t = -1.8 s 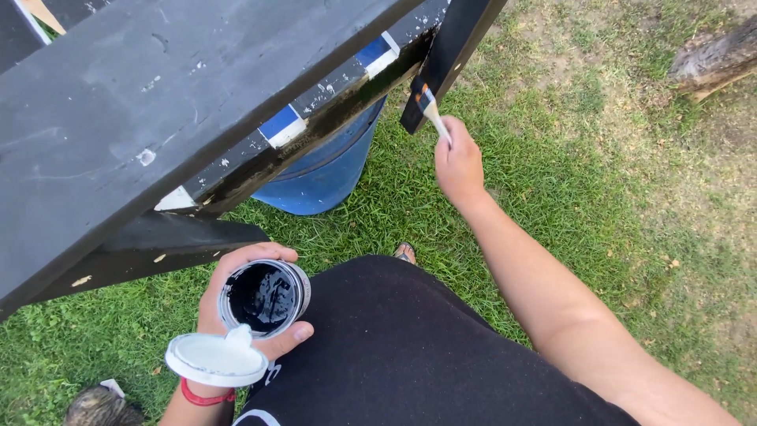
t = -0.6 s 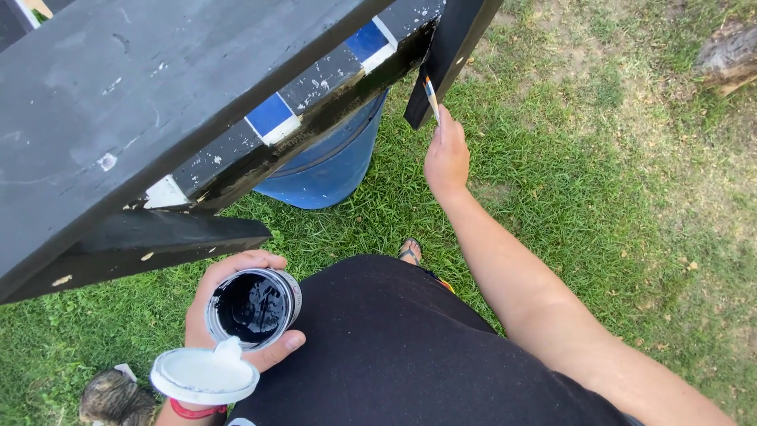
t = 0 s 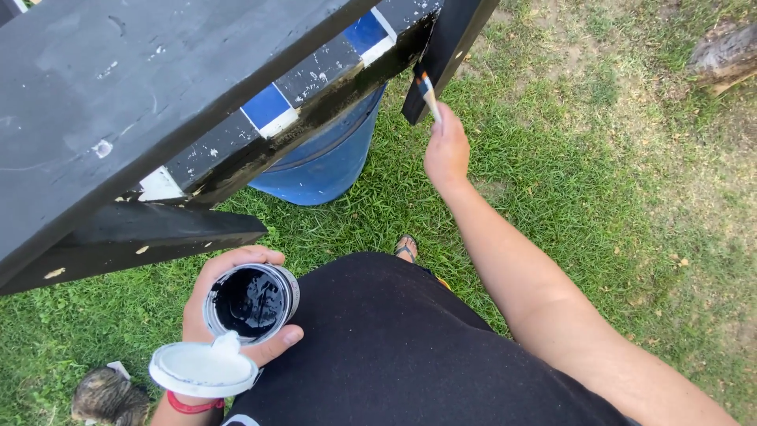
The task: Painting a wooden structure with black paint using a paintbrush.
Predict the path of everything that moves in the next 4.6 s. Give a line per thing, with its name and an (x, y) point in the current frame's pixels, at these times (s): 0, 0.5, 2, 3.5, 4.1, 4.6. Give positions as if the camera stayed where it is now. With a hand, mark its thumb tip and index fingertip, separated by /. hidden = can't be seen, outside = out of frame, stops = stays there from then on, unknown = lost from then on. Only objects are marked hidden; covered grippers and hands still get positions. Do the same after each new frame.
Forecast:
paintbrush with pale wooden handle: (431, 97) (380, 121) (386, 58) (391, 45) (395, 56) (398, 46)
black paint jar with white flip lid: (251, 303) (252, 295) (237, 293) (229, 296) (227, 299) (229, 303)
left hand: (298, 326)/(262, 259) (301, 319)/(266, 253) (283, 324)/(244, 253) (275, 327)/(236, 256) (274, 328)/(234, 259) (275, 332)/(235, 262)
right hand: (437, 121)/(434, 104) (406, 138)/(394, 125) (406, 61)/(389, 61) (396, 52)/(383, 46) (411, 55)/(399, 64) (408, 44)/(397, 51)

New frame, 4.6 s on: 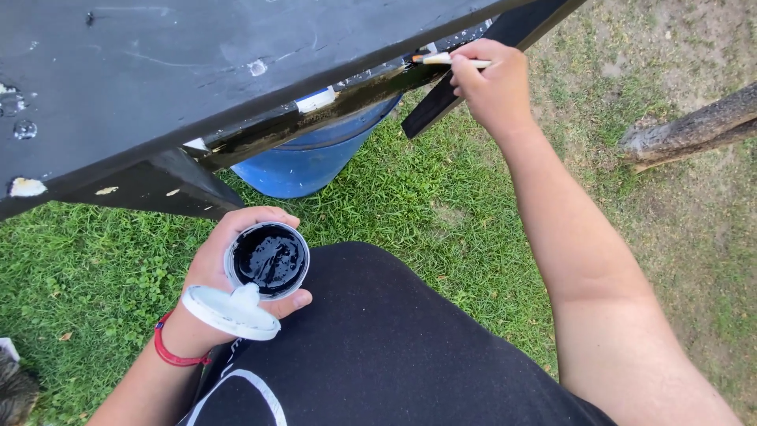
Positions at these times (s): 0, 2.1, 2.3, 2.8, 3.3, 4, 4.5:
paintbrush with pale wooden handle: (451, 59) (541, 304) (530, 290) (469, 257) (474, 252) (517, 137) (451, 130)
black paint jar with white flip lid: (267, 259) (398, 221) (395, 222) (390, 222) (379, 211) (330, 206) (315, 225)
left hand: (307, 296)/(281, 220) (413, 230)/(404, 171) (407, 223)/(399, 170) (400, 222)/(389, 170) (396, 222)/(378, 162) (361, 231)/(333, 168) (349, 248)/(321, 188)
right hand: (461, 60)/(448, 64) (596, 347)/(572, 330) (556, 322)/(537, 307) (476, 267)/(471, 259) (484, 265)/(480, 255) (531, 168)/(532, 144) (453, 157)/(457, 137)

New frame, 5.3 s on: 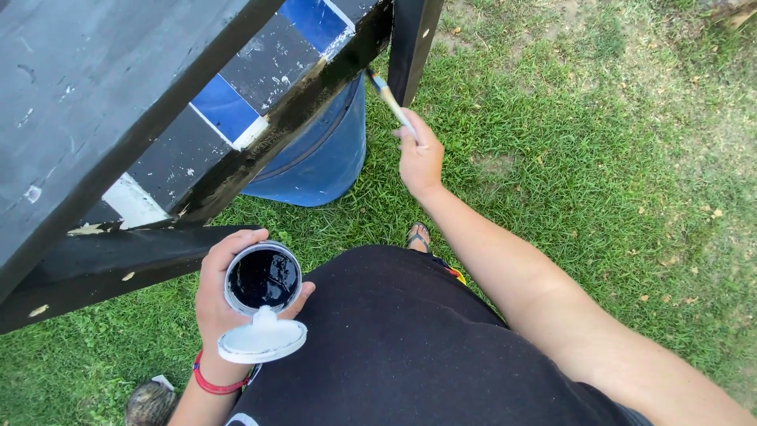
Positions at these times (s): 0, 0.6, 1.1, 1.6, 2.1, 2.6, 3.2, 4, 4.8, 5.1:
paintbrush with pale wooden handle: (393, 104) (408, 102) (406, 93) (397, 90) (400, 89) (396, 81) (396, 92) (402, 96) (380, 58) (384, 37)
black paint jar with white flip lid: (263, 279) (257, 279) (258, 280) (257, 282) (251, 287) stops
left hand: (311, 289)/(258, 238) (306, 289)/(250, 238) (307, 289)/(254, 238) (307, 290)/(251, 242) (302, 292)/(245, 244) (302, 293)/(245, 243) stops
right hand: (401, 129)/(399, 106) (411, 127)/(413, 103) (410, 118)/(414, 96) (402, 118)/(397, 101) (406, 113)/(399, 96) (404, 106)/(398, 89) (404, 114)/(395, 101) (408, 119)/(403, 105) (396, 90)/(390, 67) (404, 70)/(397, 46)

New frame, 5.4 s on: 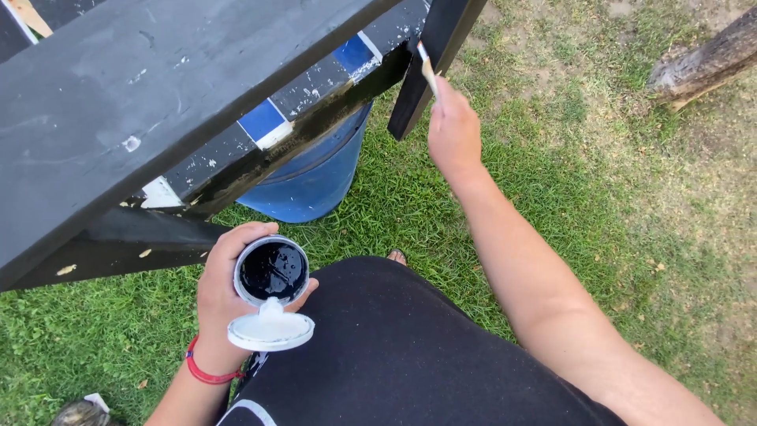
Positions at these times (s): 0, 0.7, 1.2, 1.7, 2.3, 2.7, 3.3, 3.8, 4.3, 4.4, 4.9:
paintbrush with pale wooden handle: (429, 73) (412, 84) (416, 66) (413, 87) (394, 100) (361, 141) (373, 122) (379, 122) (387, 123) (378, 129) (364, 138)
black paint jar with white flip lid: (271, 272) (268, 273) (265, 272) (263, 273) (262, 283) (258, 281) (262, 283) (275, 273) (274, 274) (272, 274) (283, 263)
left hand: (314, 283)/(270, 230) (312, 285)/(266, 231) (309, 285)/(263, 231) (307, 285)/(262, 233) (305, 293)/(256, 242) (303, 293)/(251, 241) (308, 294)/(260, 244) (319, 287)/(274, 234) (317, 286)/(275, 234) (317, 285)/(273, 233) (324, 276)/(280, 225)
right hand: (437, 101)/(432, 84) (416, 114)/(412, 95) (429, 94)/(418, 95) (419, 113)/(422, 90) (395, 121)/(395, 95) (383, 154)/(366, 139) (385, 143)/(377, 111) (387, 140)/(380, 126) (396, 137)/(384, 130) (390, 140)/(376, 141) (372, 151)/(359, 145)

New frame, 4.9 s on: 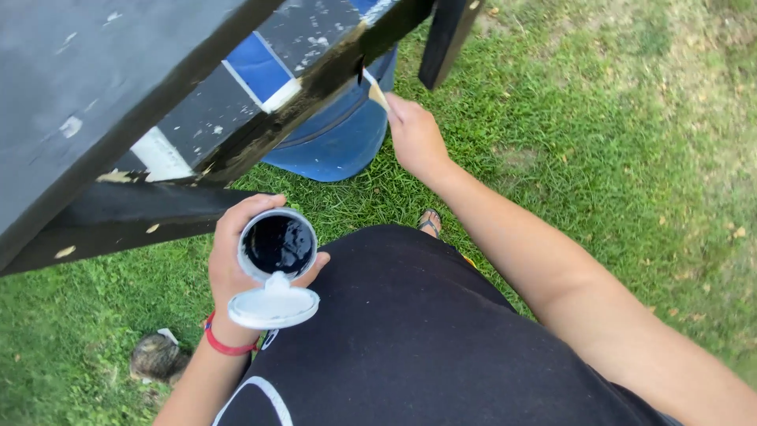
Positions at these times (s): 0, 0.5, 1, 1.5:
paintbrush with pale wooden handle: (378, 95) (454, 120) (450, 276) (354, 277)
black paint jar with white flip lid: (278, 245) (275, 236) (258, 244) (266, 241)
left hand: (324, 257)/(272, 204) (305, 242)/(253, 201) (271, 231)/(238, 203) (283, 236)/(245, 198)
right hand: (388, 110)/(373, 103) (470, 194)/(472, 157) (518, 317)/(508, 296) (374, 305)/(376, 279)

